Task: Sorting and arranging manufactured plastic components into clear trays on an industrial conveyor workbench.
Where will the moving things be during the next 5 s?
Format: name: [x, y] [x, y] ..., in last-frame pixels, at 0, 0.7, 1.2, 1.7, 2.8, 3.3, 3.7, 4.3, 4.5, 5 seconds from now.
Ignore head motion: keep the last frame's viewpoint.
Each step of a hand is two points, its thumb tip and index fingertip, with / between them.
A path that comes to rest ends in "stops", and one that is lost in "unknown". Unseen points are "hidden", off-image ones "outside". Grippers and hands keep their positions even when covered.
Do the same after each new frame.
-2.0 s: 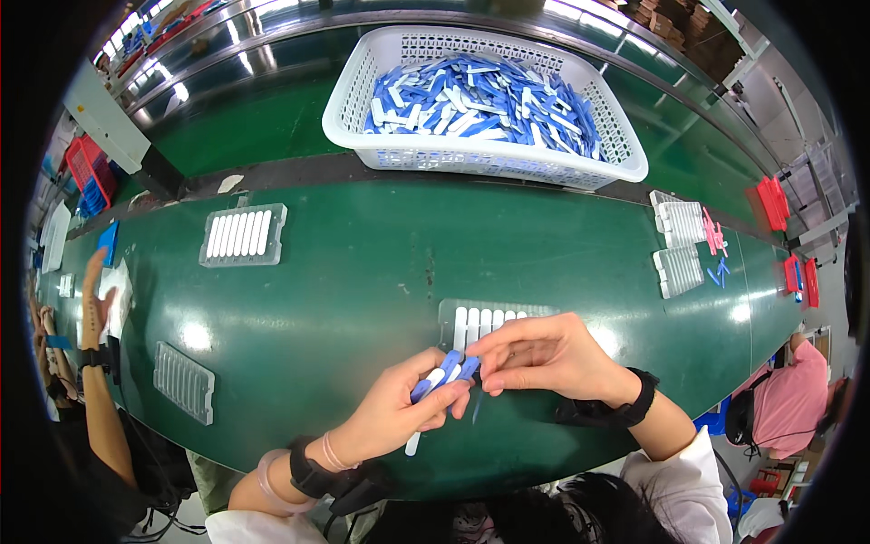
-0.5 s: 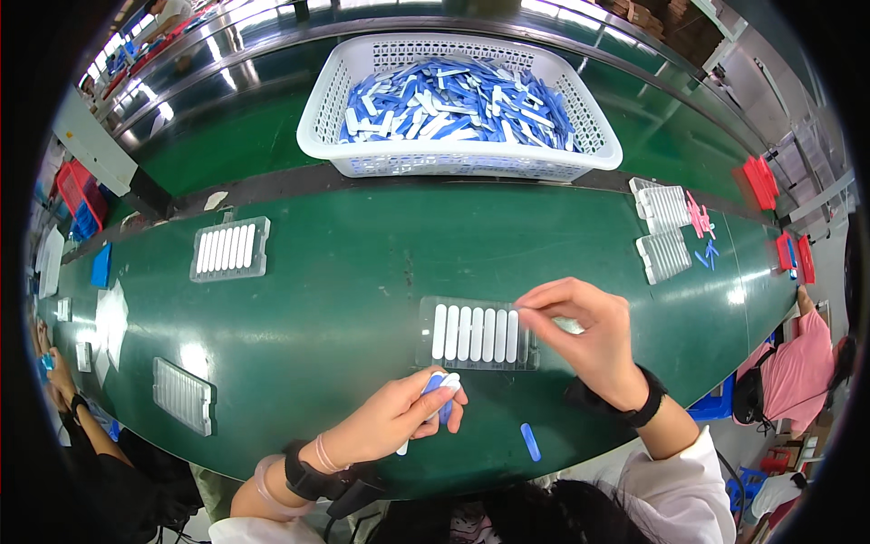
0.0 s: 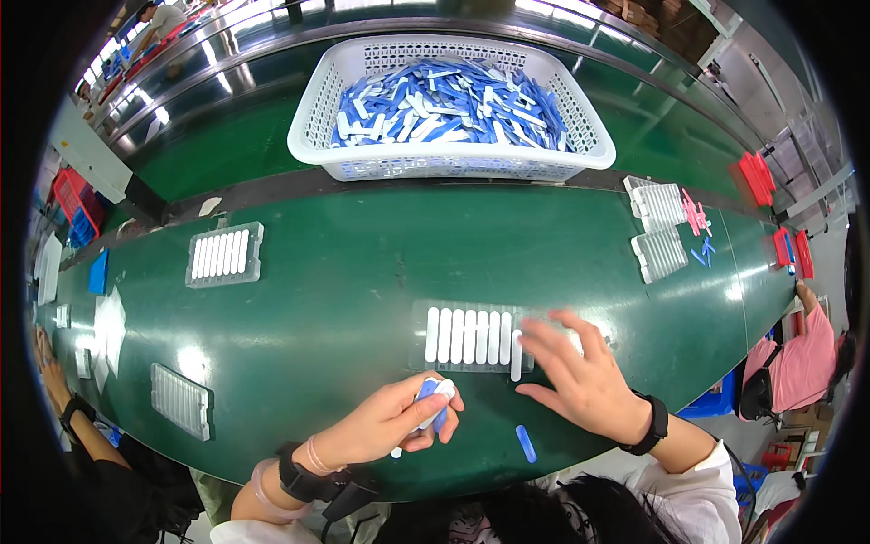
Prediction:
clear slotted plastic tray: [473, 337] [475, 320] [455, 305] [292, 244] [188, 272] stops
clear slotted plastic tray: [181, 401] [181, 401] [181, 401] [181, 401] [283, 330] [473, 297] [473, 319] stops
bunch of blue and white plastic strips: [435, 401] [437, 404] [444, 397] [463, 407] [466, 408] [410, 345] [398, 351] [389, 343] [397, 347] [406, 352]
left hand: [445, 395]/[455, 410] [447, 399]/[457, 414] [454, 405]/[473, 403] [471, 406]/[483, 419] [471, 420]/[486, 405] [414, 359]/[427, 343] [415, 358]/[420, 336] [396, 343]/[409, 320] [401, 346]/[417, 327] [412, 359]/[408, 352]
right hand: [531, 385]/[529, 339] [526, 366]/[531, 329] [514, 333]/[498, 240] [340, 276]/[325, 182] [343, 343]/[281, 274] [519, 325]/[476, 253] [453, 350]/[437, 322] [490, 372]/[467, 352] [479, 375]/[461, 355] [419, 340]/[414, 334]

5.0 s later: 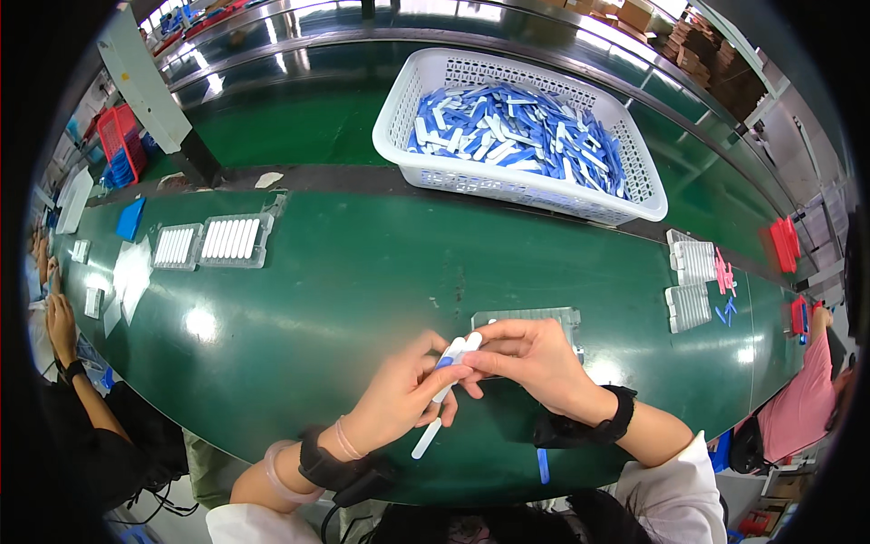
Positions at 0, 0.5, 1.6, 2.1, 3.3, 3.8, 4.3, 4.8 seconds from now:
bunch of blue and white plastic strips: [454, 362] [466, 356] [468, 360] [446, 343] [459, 352] [449, 349] [451, 359] [450, 356]
left hand: [459, 370]/[454, 363] [457, 368]/[476, 349] [459, 368]/[472, 341] [442, 340]/[449, 322] [460, 360]/[472, 341] [456, 353]/[465, 344] [453, 364]/[459, 351] [459, 358]/[470, 344]
right hand: [472, 353]/[465, 346] [487, 347]/[479, 328] [490, 344]/[484, 338] [511, 322]/[505, 319] [491, 341]/[487, 332] [539, 381]/[524, 361] [477, 367]/[475, 343] [504, 339]/[497, 337]

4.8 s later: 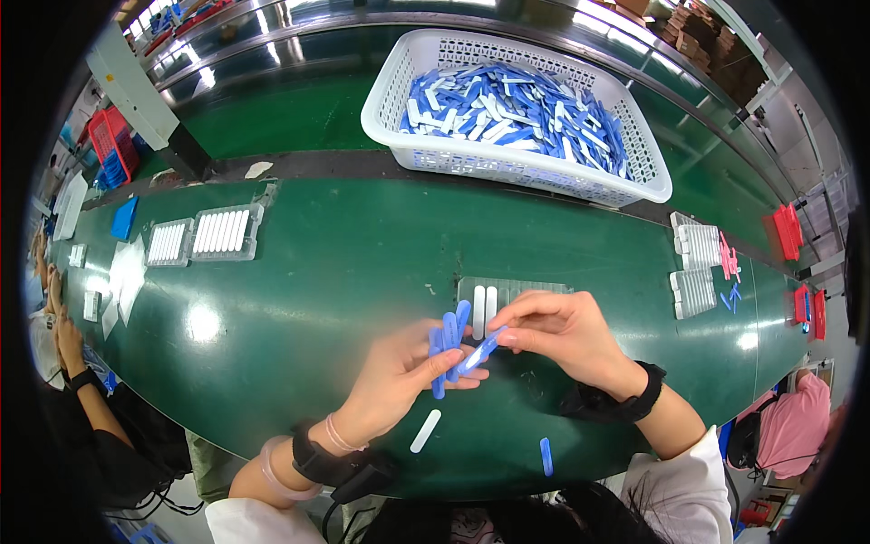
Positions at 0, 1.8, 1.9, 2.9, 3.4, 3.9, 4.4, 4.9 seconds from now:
bunch of blue and white plastic strips: [447, 345] [460, 356] [460, 357] [454, 345] [455, 345] [459, 350] [454, 342] [465, 352]
left hand: [457, 348]/[469, 332] [467, 362]/[480, 356] [466, 362]/[480, 356] [454, 348]/[464, 349] [453, 350]/[466, 348] [460, 357]/[472, 349] [454, 347]/[465, 342] [468, 364]/[486, 356]
right hand: [504, 327]/[496, 325] [489, 345]/[486, 339] [492, 344]/[488, 339] [540, 337]/[538, 317] [534, 377]/[524, 343] [497, 362]/[495, 348] [550, 360]/[542, 336] [550, 293]/[553, 289]

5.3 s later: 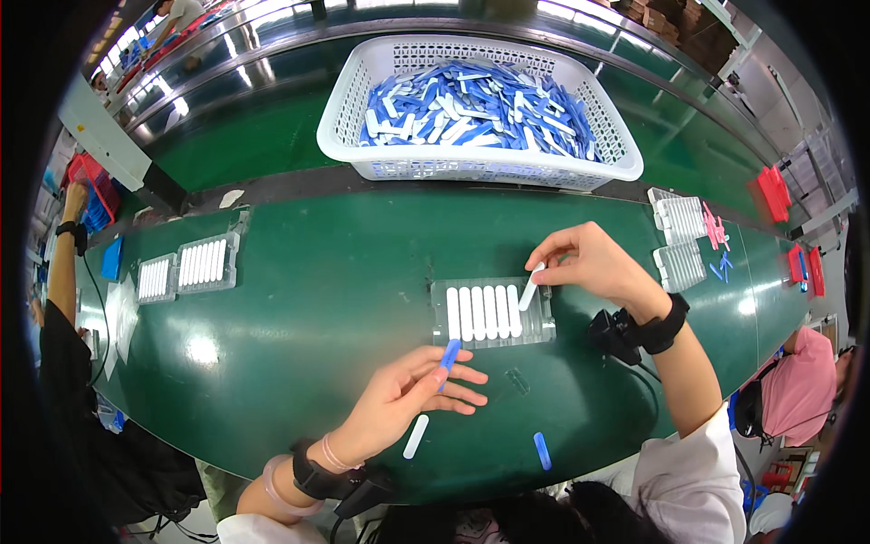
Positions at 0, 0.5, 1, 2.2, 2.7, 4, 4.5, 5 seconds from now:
clear slotted plastic tray: [492, 313] [492, 313] [492, 313] [482, 310] [277, 251] [248, 253] stops
bunch of blue and white plastic strips: [449, 358] [459, 361] [470, 364] hidden hidden hidden hidden hidden
blue and white plastic strip: [542, 452] [542, 452] [542, 452] [542, 452] [542, 452] [544, 428] [547, 416] [525, 379]
blue and white plastic strip: [416, 437] [416, 437] [416, 437] [416, 437] [416, 437] [416, 409] [521, 371] [491, 356]
right hand: [537, 279]/[533, 266] [527, 305]/[517, 275] [478, 365]/[462, 352] [539, 345]/[527, 253] [326, 278]/[301, 196] [560, 431]/[555, 422] [567, 420]/[556, 403] [541, 387]/[537, 371]

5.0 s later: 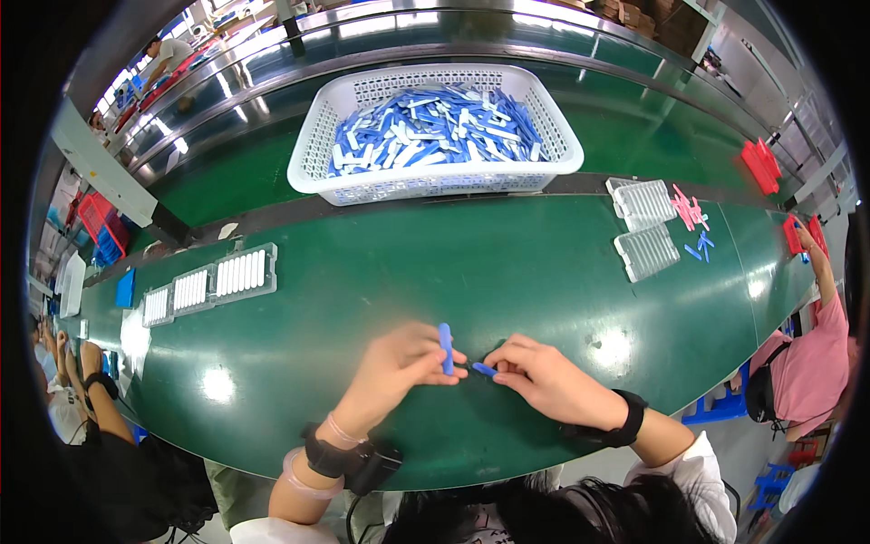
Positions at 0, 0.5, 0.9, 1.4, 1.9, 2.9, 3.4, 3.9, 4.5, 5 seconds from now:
clear slotted plastic tray: hidden hidden hidden hidden hidden [230, 387] [472, 308] [467, 299] stops
blue and white plastic strip: [485, 370] [448, 312] [425, 319] [422, 310] [427, 329] [457, 342] [473, 349] hidden hidden hidden
blue and white plastic strip: [446, 348] [436, 328] [411, 313] [422, 323] [428, 340] [442, 347] [450, 351] [383, 314] [430, 329] [454, 289]
left hand: [438, 349]/[443, 338] [437, 335]/[443, 323] [417, 326]/[417, 310] [420, 327]/[420, 308] [426, 337]/[432, 314] [484, 447]/[504, 430] [460, 368]/[466, 328] [406, 322]/[401, 307] [443, 348]/[448, 338] [408, 305]/[405, 294]
right hand: [503, 377]/[498, 363] [456, 326]/[451, 305] [443, 317]/[432, 303] [424, 311]/[423, 297] [433, 330]/[434, 305] [273, 391]/[227, 349] [491, 343]/[487, 293] [466, 298]/[464, 290] [454, 325]/[451, 313] [507, 343]/[483, 284]

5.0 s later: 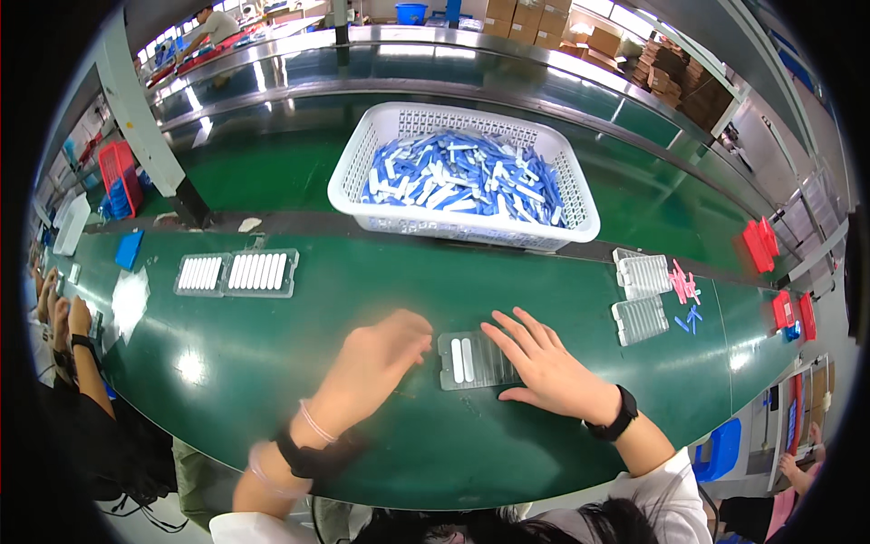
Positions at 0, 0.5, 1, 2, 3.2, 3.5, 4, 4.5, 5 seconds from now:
bunch of blue and white plastic strips: hidden hidden hidden [400, 150] [452, 358] [425, 359] [411, 364] [425, 369] [432, 376]
left hand: [425, 341]/[422, 329] [436, 174]/[405, 152] [425, 206]/[400, 183] [410, 150]/[414, 148] [458, 382]/[468, 355] [440, 368]/[449, 365] [415, 368]/[427, 362] [432, 380]/[447, 361] [438, 391]/[452, 367]
right hand: [503, 388]/[493, 332] [465, 356]/[466, 296] [461, 351]/[463, 292] [459, 353]/[461, 298] [499, 389]/[491, 358] [511, 337]/[506, 332] [485, 417]/[466, 393] [488, 339]/[485, 334] [459, 370]/[452, 358]

